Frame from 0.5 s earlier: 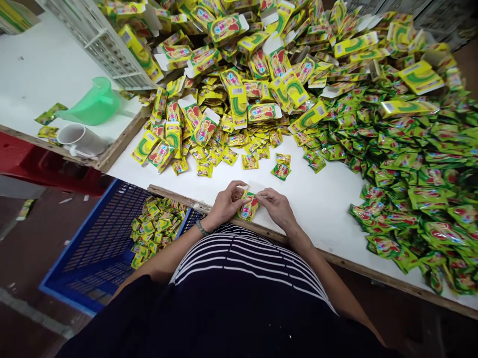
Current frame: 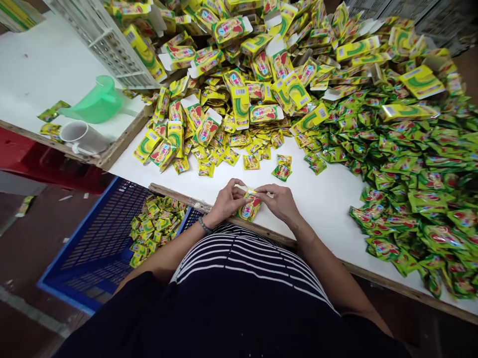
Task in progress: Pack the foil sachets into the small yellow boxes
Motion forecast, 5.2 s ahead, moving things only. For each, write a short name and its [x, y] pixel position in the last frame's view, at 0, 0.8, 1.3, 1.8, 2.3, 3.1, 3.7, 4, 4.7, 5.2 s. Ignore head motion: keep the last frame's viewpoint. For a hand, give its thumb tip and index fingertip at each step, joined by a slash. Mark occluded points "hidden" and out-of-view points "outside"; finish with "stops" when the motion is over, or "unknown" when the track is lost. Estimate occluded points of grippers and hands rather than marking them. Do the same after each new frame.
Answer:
left hand: [255, 201]/[245, 188] [255, 203]/[253, 193] [255, 203]/[253, 193] [254, 202]/[252, 193] [250, 200]/[252, 190] [250, 202]/[253, 194] [248, 203]/[254, 196] [249, 202]/[252, 196] [184, 179]/[179, 178] [258, 162]/[253, 158]
right hand: [256, 193]/[255, 193] [259, 199]/[255, 194] [266, 197]/[263, 198] [265, 192]/[269, 197] [265, 192]/[264, 195] [267, 199]/[265, 200] [269, 199]/[267, 205] [260, 202]/[254, 199] [277, 172]/[280, 167] [277, 174]/[279, 173]

